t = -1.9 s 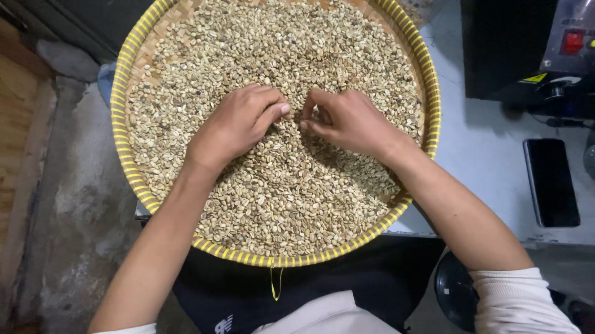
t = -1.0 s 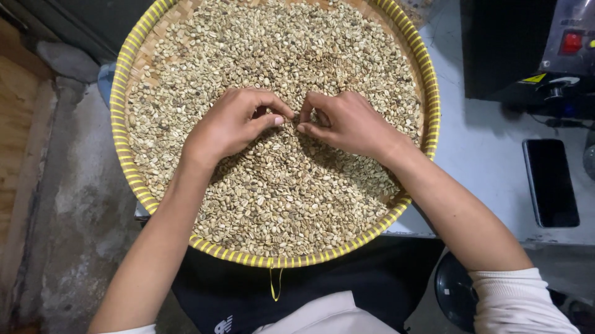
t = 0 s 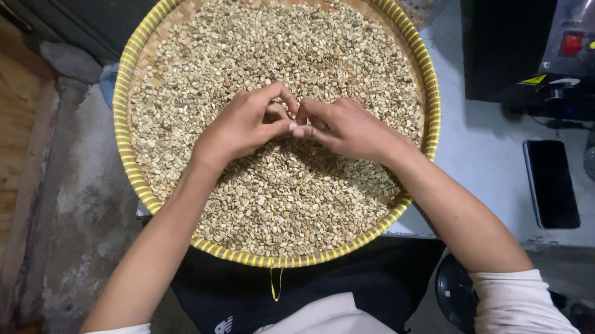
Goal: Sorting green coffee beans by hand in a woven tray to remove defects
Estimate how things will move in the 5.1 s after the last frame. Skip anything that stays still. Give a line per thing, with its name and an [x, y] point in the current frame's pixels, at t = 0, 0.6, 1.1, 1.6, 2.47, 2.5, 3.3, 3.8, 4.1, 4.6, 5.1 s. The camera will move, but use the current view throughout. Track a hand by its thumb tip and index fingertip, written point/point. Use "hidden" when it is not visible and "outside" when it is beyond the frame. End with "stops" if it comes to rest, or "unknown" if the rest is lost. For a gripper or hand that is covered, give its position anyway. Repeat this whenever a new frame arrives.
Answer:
left hand: [288, 131]/[295, 114] [289, 137]/[287, 131] [282, 136]/[274, 129] [296, 147]/[282, 135] [282, 130]/[288, 115] [282, 129]/[288, 114] [286, 138]/[287, 126] [288, 135]/[290, 117] [297, 138]/[298, 118] [309, 127]/[308, 111] [289, 130]/[285, 118]
right hand: [298, 135]/[298, 133] [322, 92]/[336, 114] [315, 118]/[318, 108] [313, 138]/[314, 133] [324, 126]/[319, 120] [325, 125]/[320, 118] [312, 150]/[308, 145] [312, 145]/[312, 139] [309, 136]/[308, 136] [320, 122]/[312, 126] [322, 106]/[321, 107]

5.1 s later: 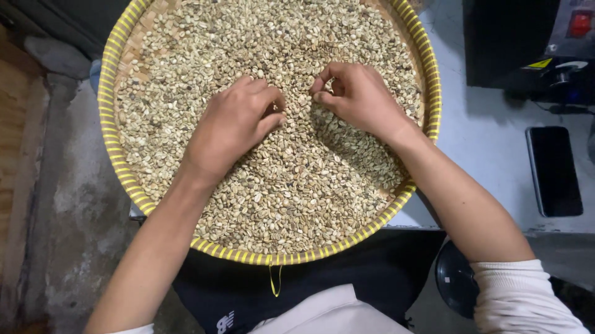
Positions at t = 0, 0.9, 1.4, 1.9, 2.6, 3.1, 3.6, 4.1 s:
left hand: [284, 123]/[279, 110] [280, 119]/[284, 110] [275, 123]/[283, 127] [269, 116]/[281, 112] [278, 125]/[279, 110] [279, 132]/[281, 125] [287, 137]/[284, 132] [286, 138]/[291, 129]
right hand: [318, 97]/[317, 98] [323, 110]/[310, 108] [324, 102]/[314, 99] [320, 116]/[316, 113] [303, 135]/[298, 122] [315, 106]/[309, 98] [317, 108]/[310, 101] [318, 110]/[310, 102]

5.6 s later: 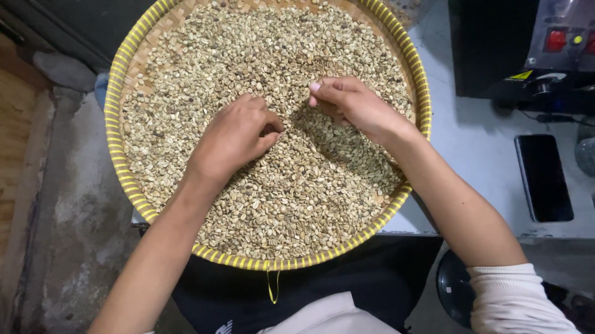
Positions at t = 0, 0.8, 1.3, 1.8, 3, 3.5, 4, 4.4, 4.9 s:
left hand: [274, 139]/[274, 133] [284, 127]/[281, 124] [293, 127]/[290, 119] [293, 136]/[289, 127] [288, 135]/[289, 120] [294, 135]/[295, 119] [295, 140]/[296, 121] stops
right hand: [319, 87]/[315, 108] [304, 113]/[301, 130] [308, 104]/[306, 126] [321, 90]/[307, 100] outside outside outside outside outside

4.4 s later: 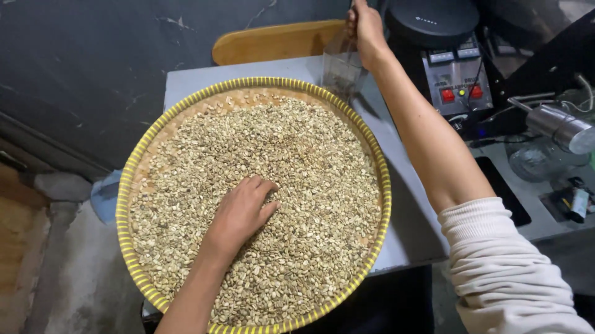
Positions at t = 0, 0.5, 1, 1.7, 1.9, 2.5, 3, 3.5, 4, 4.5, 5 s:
left hand: [279, 205]/[276, 191] [279, 206]/[276, 192] [276, 207]/[276, 197] [255, 185]/[257, 169] [262, 182]/[264, 169] [253, 185]/[261, 184] [255, 188]/[255, 184] [257, 189]/[258, 184] [258, 189]/[259, 183] [265, 172]/[270, 158] [276, 160]/[283, 154]
right hand: outside/[356, 19] outside/[351, 16] [300, 130]/[297, 123] [298, 179]/[283, 187] [308, 161]/[302, 158] [295, 164]/[295, 163] [294, 147]/[290, 141] [288, 150]/[288, 144] [287, 150]/[287, 146] [304, 132]/[302, 120] [300, 145]/[294, 129]

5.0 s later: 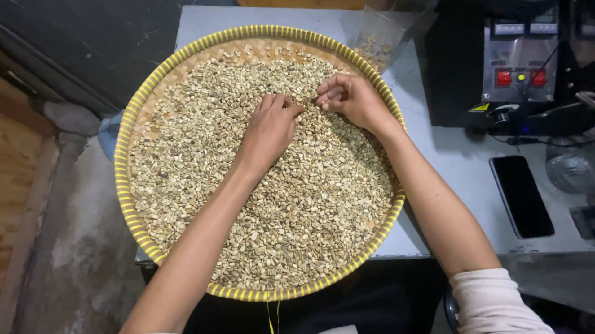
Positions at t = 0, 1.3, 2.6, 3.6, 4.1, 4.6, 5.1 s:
right hand: [322, 110]/[318, 91] [334, 91]/[324, 95] [312, 126]/[307, 122] [320, 115]/[319, 110] [315, 115]/[310, 112] [311, 114]/[306, 110] [322, 117]/[320, 109]

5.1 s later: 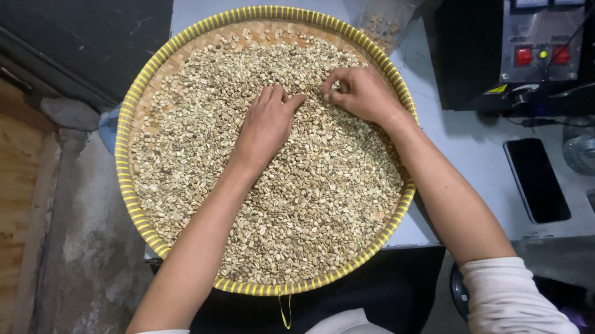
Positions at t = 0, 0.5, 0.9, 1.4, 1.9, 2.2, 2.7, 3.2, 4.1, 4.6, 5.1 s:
left hand: [286, 114]/[303, 109] [287, 118]/[303, 115] [294, 118]/[304, 119] [303, 119]/[300, 109] [296, 116]/[300, 120] [300, 120]/[294, 120] [287, 114]/[300, 100] [292, 113]/[300, 104] [287, 118]/[297, 109] [285, 116]/[294, 102] [287, 115]/[296, 103]
right hand: [328, 105]/[325, 97] [328, 115]/[317, 108] [334, 99]/[327, 89] [322, 109]/[314, 105] [351, 65]/[355, 79] [321, 111]/[335, 107] [329, 86]/[319, 82] [320, 104]/[311, 97] [309, 107]/[305, 99] [321, 102]/[318, 97] [330, 87]/[326, 98]

